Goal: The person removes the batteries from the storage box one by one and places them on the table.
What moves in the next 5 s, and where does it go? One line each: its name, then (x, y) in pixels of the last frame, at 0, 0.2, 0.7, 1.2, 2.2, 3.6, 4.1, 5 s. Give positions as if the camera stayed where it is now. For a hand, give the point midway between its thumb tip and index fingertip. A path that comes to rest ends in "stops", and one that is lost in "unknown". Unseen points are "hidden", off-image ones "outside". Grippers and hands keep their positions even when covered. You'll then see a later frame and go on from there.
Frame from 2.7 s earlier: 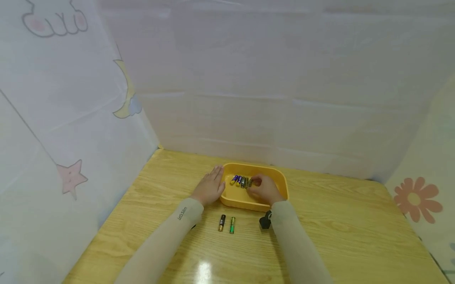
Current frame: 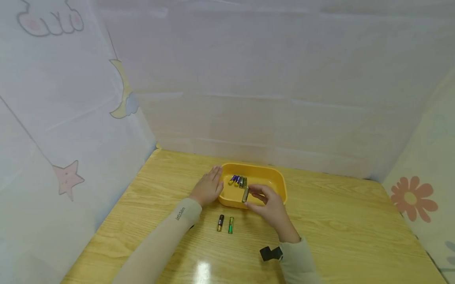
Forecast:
dark olive battery: (245, 195) (244, 197) (244, 205) (239, 213) (239, 224) stops
right hand: (251, 196) (250, 199) (249, 207) (245, 215) (244, 225) (243, 229) (243, 229) (244, 223)

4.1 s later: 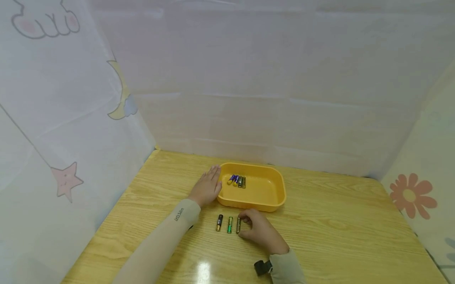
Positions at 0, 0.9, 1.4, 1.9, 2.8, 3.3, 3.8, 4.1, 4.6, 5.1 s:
right hand: (242, 228) (243, 222) (247, 214) (250, 203) (253, 184) (252, 180) (250, 178) (250, 181) stops

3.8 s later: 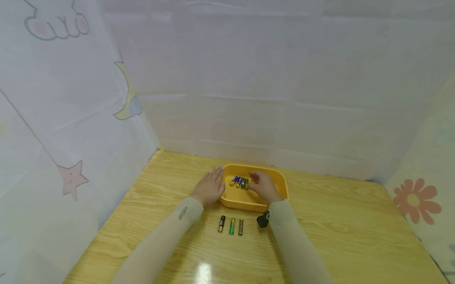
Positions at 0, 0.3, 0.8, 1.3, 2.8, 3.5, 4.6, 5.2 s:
gold and black battery: (247, 184) (247, 184) (247, 183) (247, 184) (246, 184) (246, 184) (246, 190) (248, 196)
right hand: (252, 180) (252, 183) (251, 183) (251, 184) (250, 186) (251, 186) (251, 192) (252, 197)

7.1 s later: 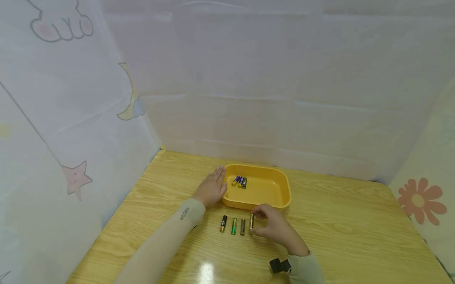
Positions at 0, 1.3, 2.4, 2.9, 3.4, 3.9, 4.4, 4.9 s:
right hand: (256, 223) (254, 230) (255, 232) (255, 232) (256, 230) (259, 215) (260, 196) (256, 184)

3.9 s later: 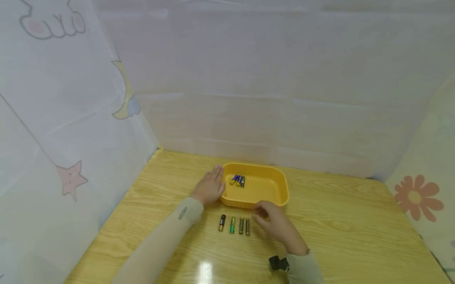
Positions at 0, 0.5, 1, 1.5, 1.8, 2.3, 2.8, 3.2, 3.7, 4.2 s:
right hand: (258, 214) (258, 194) (254, 182) (251, 179) (249, 178) (248, 181) (246, 182) stops

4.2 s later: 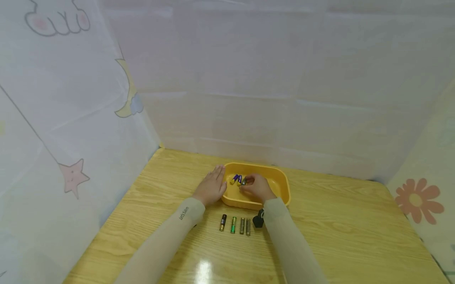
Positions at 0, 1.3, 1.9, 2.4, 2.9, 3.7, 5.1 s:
black, green and silver battery: (244, 181) (245, 187) (248, 192) (250, 197) (256, 204) (257, 212) (256, 225)
right hand: (247, 184) (248, 187) (252, 193) (255, 198) (259, 206) (261, 214) (260, 229)

